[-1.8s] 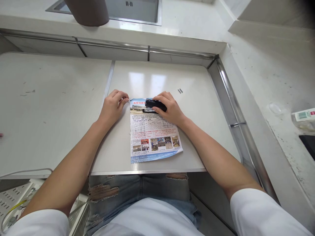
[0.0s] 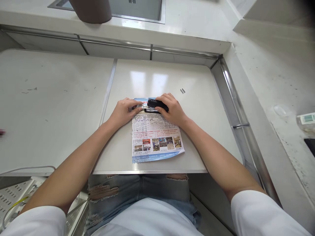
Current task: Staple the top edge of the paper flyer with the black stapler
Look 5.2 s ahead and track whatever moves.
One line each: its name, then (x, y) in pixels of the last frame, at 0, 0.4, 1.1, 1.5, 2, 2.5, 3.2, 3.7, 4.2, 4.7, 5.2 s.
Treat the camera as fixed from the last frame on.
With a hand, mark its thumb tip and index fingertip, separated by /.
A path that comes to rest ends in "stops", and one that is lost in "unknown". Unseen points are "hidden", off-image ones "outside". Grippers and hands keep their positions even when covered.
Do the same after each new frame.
black stapler: (157, 106) (163, 105) (177, 92) (182, 95) (172, 99) (170, 99) (167, 101) (165, 101) (181, 88) (141, 114) (168, 114)
printed paper flyer: (157, 130) (157, 130) (157, 130) (157, 130) (150, 127) (150, 126) (149, 126) (149, 126) (151, 127) (151, 127) (175, 128)
left hand: (141, 109)/(143, 105) (140, 110)/(142, 109) (141, 110)/(143, 104) (135, 107)/(138, 99) (137, 109)/(140, 100) (137, 109)/(141, 101) (138, 109)/(141, 101) (137, 110)/(140, 101) (137, 108)/(138, 103) (122, 99)/(129, 99) (122, 101)/(130, 100)
right hand: (155, 107)/(153, 103) (163, 105)/(159, 101) (178, 92)/(175, 88) (183, 95)/(180, 91) (174, 100)/(166, 94) (175, 101)/(166, 95) (174, 101)/(165, 97) (172, 104)/(163, 99) (185, 96)/(185, 90) (149, 118)/(147, 113) (175, 122)/(172, 116)

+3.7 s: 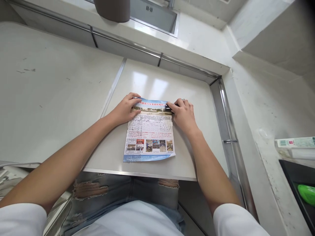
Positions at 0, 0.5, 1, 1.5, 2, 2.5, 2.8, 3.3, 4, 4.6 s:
black stapler: (170, 108) (188, 98) (147, 116) (173, 121) (177, 123) (177, 123) (177, 123) (130, 112) (130, 111) (134, 111)
printed paper flyer: (150, 129) (151, 129) (151, 129) (174, 135) (177, 135) (177, 135) (177, 135) (132, 129) (135, 127) (135, 127)
left hand: (140, 111)/(145, 103) (140, 109)/(142, 104) (127, 98)/(134, 99) (127, 100)/(135, 100) (127, 99)/(135, 99) (125, 93)/(131, 95) (115, 79)/(112, 83) (101, 75)/(96, 79) (106, 77)/(99, 83) (128, 90)/(128, 91)
right hand: (175, 111)/(167, 105) (188, 106)/(189, 100) (151, 121)/(151, 116) (176, 129)/(173, 123) (199, 98)/(203, 109) (181, 106)/(180, 97) (169, 106)/(169, 97) (131, 98)/(127, 86) (196, 105)/(191, 105) (133, 116)/(138, 116)

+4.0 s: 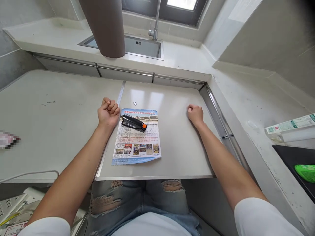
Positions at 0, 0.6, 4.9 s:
black stapler: (134, 123) (137, 122) (156, 121)
left hand: (113, 99)/(107, 105) (131, 106)/(131, 107) (148, 129)/(145, 125)
right hand: (190, 110)/(186, 110) (137, 127)/(141, 126) unknown

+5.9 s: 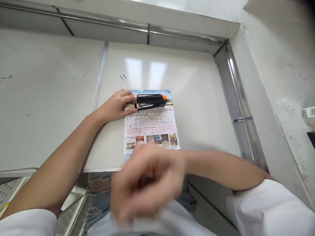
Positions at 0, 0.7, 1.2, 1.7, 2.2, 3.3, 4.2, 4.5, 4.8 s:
black stapler: (151, 101) (151, 101) (152, 101) (151, 101) (153, 99) (164, 92) (157, 99) stops
strip of staples: hidden hidden hidden hidden hidden (122, 87) (136, 102) (141, 107) (141, 107)
left hand: (138, 111)/(137, 106) (138, 110)/(137, 107) (138, 110)/(137, 106) (137, 110)/(136, 107) (135, 96)/(135, 94) (125, 83)/(128, 85) (137, 98)/(139, 104) (142, 109)/(141, 105) (143, 111)/(139, 105)

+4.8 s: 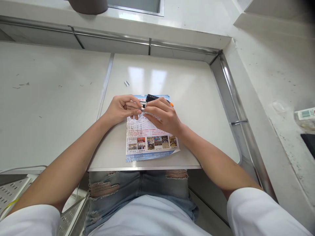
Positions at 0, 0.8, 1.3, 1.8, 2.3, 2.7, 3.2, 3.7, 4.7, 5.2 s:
strip of staples: (143, 110) (184, 89) (180, 87) stops
strip of staples: (127, 83) (127, 83) (127, 83) (126, 83) (127, 87) (127, 90) (128, 94) hidden hidden hidden
left hand: (145, 113)/(141, 109) (123, 92)/(124, 89) (127, 95)/(131, 87) (130, 97)/(133, 89) (125, 96)/(128, 97) (125, 96)/(129, 94) (127, 92)/(126, 94) (136, 100)/(141, 96) (139, 102)/(139, 102) (139, 103)/(141, 102)
right hand: (146, 114)/(140, 113) (186, 89)/(183, 89) (183, 92)/(178, 88) (181, 93)/(174, 91) (160, 102)/(159, 88) (155, 107)/(151, 94) (156, 106)/(151, 96) stops

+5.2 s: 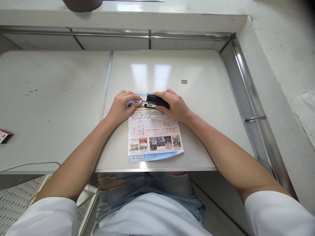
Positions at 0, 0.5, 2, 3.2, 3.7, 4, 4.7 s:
black stapler: (157, 102) (166, 100) (184, 95) (175, 96) (169, 99) (183, 91) (154, 116)
printed paper flyer: (155, 128) (155, 128) (151, 126) (152, 129) (150, 129) (152, 128) (161, 133)
left hand: (140, 103)/(142, 101) (138, 105)/(141, 107) (139, 107)/(142, 98) (141, 109)/(142, 99) (141, 109)/(142, 100) (141, 109)/(142, 101) (111, 96)/(119, 94)
right hand: (157, 106)/(152, 96) (162, 105)/(159, 94) (183, 99)/(179, 89) (175, 98)/(166, 94) (175, 100)/(165, 96) (190, 96)/(184, 90) (160, 121)/(153, 113)

